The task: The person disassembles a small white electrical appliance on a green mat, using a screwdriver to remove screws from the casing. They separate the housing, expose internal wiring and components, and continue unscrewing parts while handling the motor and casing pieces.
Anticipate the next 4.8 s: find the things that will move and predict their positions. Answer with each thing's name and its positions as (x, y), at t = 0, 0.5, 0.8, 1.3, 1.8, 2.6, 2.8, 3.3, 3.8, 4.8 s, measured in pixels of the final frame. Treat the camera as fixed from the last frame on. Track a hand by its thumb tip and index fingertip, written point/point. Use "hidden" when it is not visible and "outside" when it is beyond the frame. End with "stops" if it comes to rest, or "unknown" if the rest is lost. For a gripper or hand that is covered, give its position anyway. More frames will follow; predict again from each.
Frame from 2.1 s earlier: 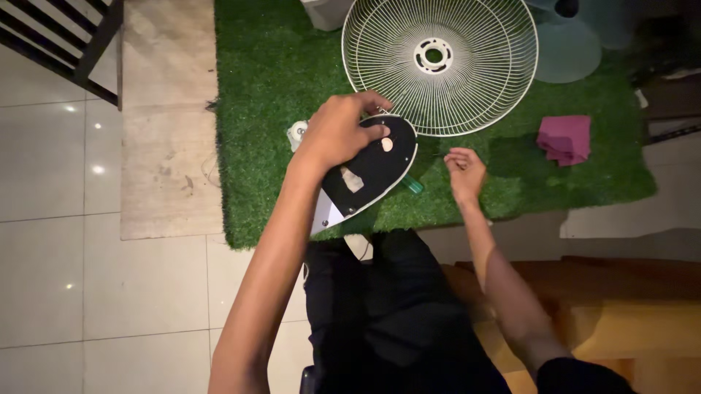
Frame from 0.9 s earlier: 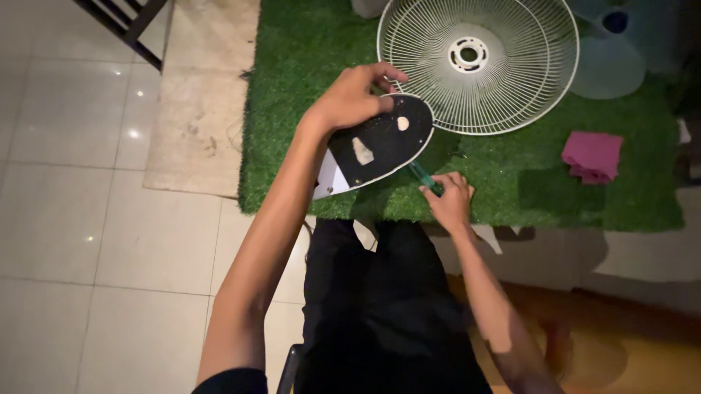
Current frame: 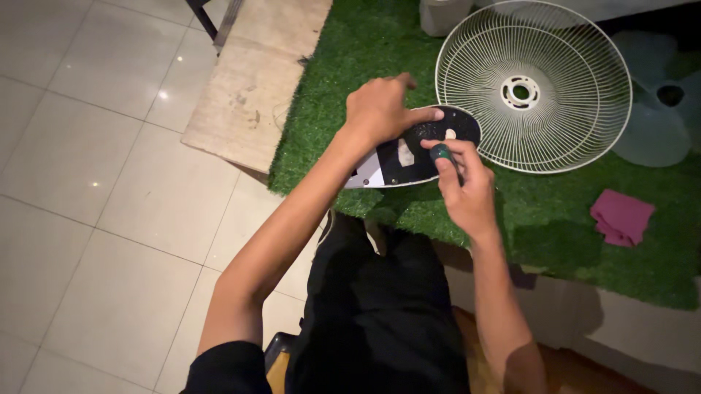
white fan housing with black oval base plate: (410, 150) (404, 150) (399, 148) (395, 150) (398, 147) (403, 143) (403, 143) (403, 142) (393, 142) (404, 142)
green-handled screwdriver: (442, 158) (437, 144) (453, 147) (416, 102) (387, 75) (386, 49) (379, 48) (317, 16) (347, 67) (391, 69)
small metal screw: hidden (381, 129) (381, 129) (381, 129) (381, 129) (381, 129) (381, 129) (385, 124) (376, 125) (400, 126)
left hand: (440, 117)/(408, 87) (378, 143)/(380, 118) (371, 139)/(373, 124) (372, 139)/(371, 126) (378, 136)/(375, 121) (383, 131)/(380, 117) (384, 131)/(382, 118) (384, 130)/(381, 117) (372, 130)/(371, 116) (391, 126)/(389, 114)
right hand: (443, 160)/(442, 151) (449, 145)/(444, 144) (488, 122)/(472, 129) (562, 85)/(497, 122) (526, 74)/(472, 115) (528, 67)/(470, 98) (524, 76)/(468, 104) (441, 89)/(433, 110) (473, 77)/(464, 138) (451, 108)/(482, 101)

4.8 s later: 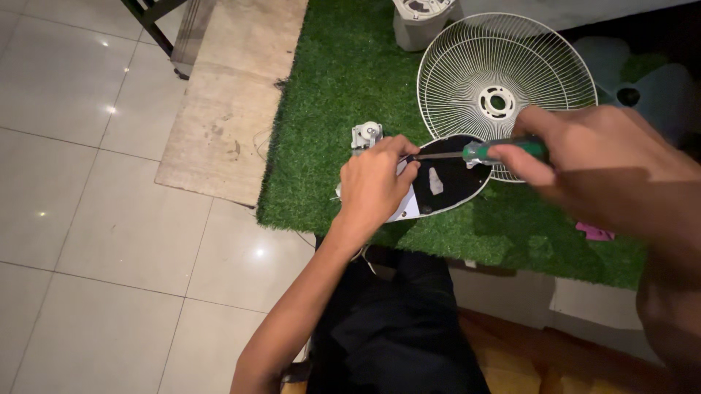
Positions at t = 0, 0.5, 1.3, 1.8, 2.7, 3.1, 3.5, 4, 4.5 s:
green-handled screwdriver: (479, 152) (477, 150) (473, 151) (472, 150) (473, 155) (472, 152) (467, 153) (475, 159) (472, 165)
right hand: (496, 158)/(523, 147) (502, 170)/(520, 147) (478, 164)/(529, 144) (491, 165)/(513, 134) (503, 168)/(499, 127) (488, 161)/(514, 137) (509, 152)/(507, 139) (500, 179)/(532, 148) (495, 196)/(501, 167)

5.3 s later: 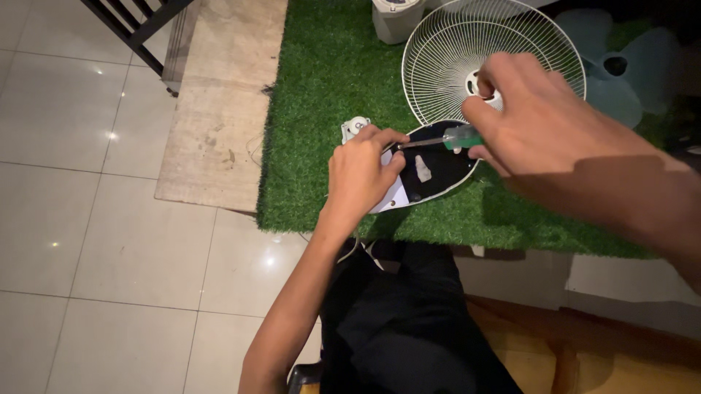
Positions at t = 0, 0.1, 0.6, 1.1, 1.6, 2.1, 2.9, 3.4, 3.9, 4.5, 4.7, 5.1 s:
green-handled screwdriver: (455, 138) (456, 137) (454, 139) (452, 136) (451, 139) (462, 128) (461, 121) (474, 130) (472, 134) (466, 136) stops
small metal screw: (399, 147) (398, 145) (399, 145) (402, 146) (403, 147) (408, 145) (414, 143) (418, 141) (417, 142) stops
left hand: (398, 156)/(402, 139) (397, 156)/(402, 138) (403, 154)/(401, 137) (403, 156)/(404, 142) (415, 155)/(405, 142) (410, 152)/(407, 145) (421, 151)/(418, 142) (419, 150)/(418, 140) (417, 151)/(413, 142) (414, 155)/(412, 141) (412, 157)/(411, 143) (407, 164)/(409, 143)
right hand: (462, 158)/(479, 115) (478, 159)/(497, 126) (466, 153)/(498, 124) (490, 144)/(492, 111) (490, 141)/(480, 124) (467, 128)/(493, 83) (442, 136)/(467, 100) (483, 148)/(511, 115) (483, 153)/(512, 123) (481, 156)/(496, 126) (503, 141)/(478, 112) (497, 147)/(490, 125)

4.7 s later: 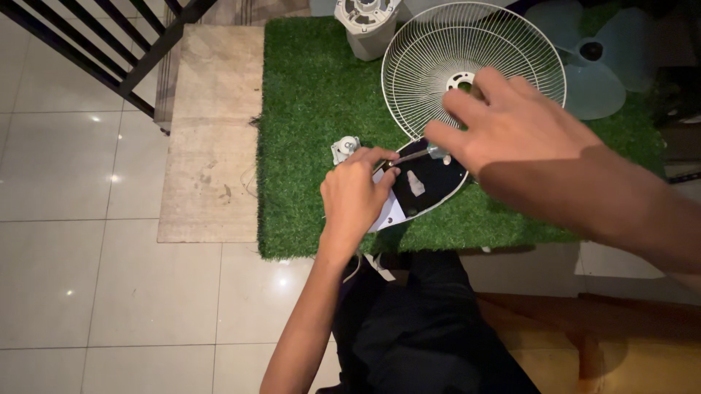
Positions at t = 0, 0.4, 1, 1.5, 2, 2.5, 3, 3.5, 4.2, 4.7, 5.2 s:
green-handled screwdriver: (437, 150) (435, 149) (435, 147) (429, 150) (422, 151) (422, 153) (431, 149) stops
left hand: (395, 171)/(393, 157) (392, 179)/(391, 157) (393, 170)/(380, 155) (389, 172)/(386, 160) (388, 171)/(385, 161) (389, 171)/(383, 162) stops
right hand: (476, 149)/(447, 124) (470, 155)/(460, 135) (462, 170)/(465, 141) (449, 167)/(451, 136) (461, 158)/(433, 128) (454, 168)/(432, 137) (443, 163)/(461, 133) (457, 160)/(479, 137) (462, 170)/(437, 137) (451, 167)/(455, 128) (449, 165)/(466, 131)

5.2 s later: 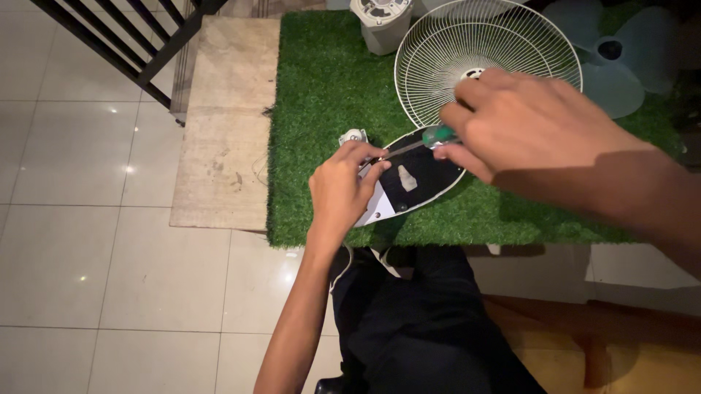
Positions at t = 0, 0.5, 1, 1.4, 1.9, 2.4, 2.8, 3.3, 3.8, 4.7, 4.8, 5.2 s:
white fan housing with black oval base plate: (406, 177) (406, 178) (399, 178) (378, 172) (382, 162) (391, 164) (397, 165) (394, 161) (394, 159) (392, 160) (393, 158) (403, 158)
green-handled screwdriver: (433, 138) (426, 140) (455, 90) (435, 123) (430, 182) hidden hidden hidden hidden hidden hidden hidden
small metal screw: (381, 159) (375, 159) (355, 157) (327, 152) (333, 140) (348, 139) (354, 135) (353, 132) (356, 128) (357, 130) (360, 129) (406, 110)
left hand: (388, 163)/(382, 153) (388, 163)/(370, 157) (369, 157)/(355, 151) (336, 150)/(320, 150) (343, 139)/(329, 138) (356, 141)/(344, 136) (362, 139)/(344, 111) (362, 137)/(346, 109) (355, 137)/(350, 106) (358, 135)/(348, 107) (360, 133)/(351, 106) (376, 133)/(371, 107)
right hand: (448, 155)/(467, 122) (467, 153)/(453, 126) (473, 109)/(471, 76) (446, 138)/(446, 121) (418, 180)/(422, 164) (460, 121)/(455, 118) (366, 126)/(358, 116) (361, 133)/(355, 127) (363, 127)/(357, 120) (363, 127)/(356, 121) (365, 126)/(360, 120) (412, 110)/(409, 101)

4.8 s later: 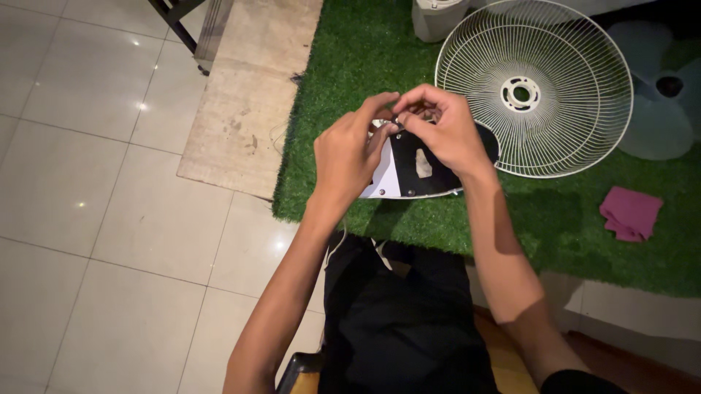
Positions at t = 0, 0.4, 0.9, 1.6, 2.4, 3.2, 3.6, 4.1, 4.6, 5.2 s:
white fan housing with black oval base plate: (425, 160) (434, 162) (452, 162) (452, 162) (434, 169) (401, 133) (403, 142) (405, 138) (408, 129) (410, 125)
green-handled screwdriver: hidden hidden hidden hidden (452, 199) (585, 151) (472, 163) (447, 172) (442, 152) (453, 135)
small metal screw: (395, 120) (448, 109) (505, 175) (491, 196) hidden hidden hidden hidden hidden hidden
left hand: (395, 126)/(392, 96) (411, 128)/(413, 100) (437, 142)/(445, 123) (431, 140)/(439, 135) (413, 170)/(427, 147) (368, 155)/(380, 114) (374, 181)/(385, 121) (378, 177)/(387, 118) (388, 168)/(389, 109) (392, 165)/(387, 108)
right hand: (401, 118)/(397, 111) (454, 110)/(453, 101) (512, 177)/(511, 171) (502, 197)/(501, 192) (442, 193)/(457, 173) (645, 163)/(652, 144) (504, 150)/(522, 141) (458, 170)/(484, 144) (441, 135)/(473, 128) (448, 113)/(487, 112)

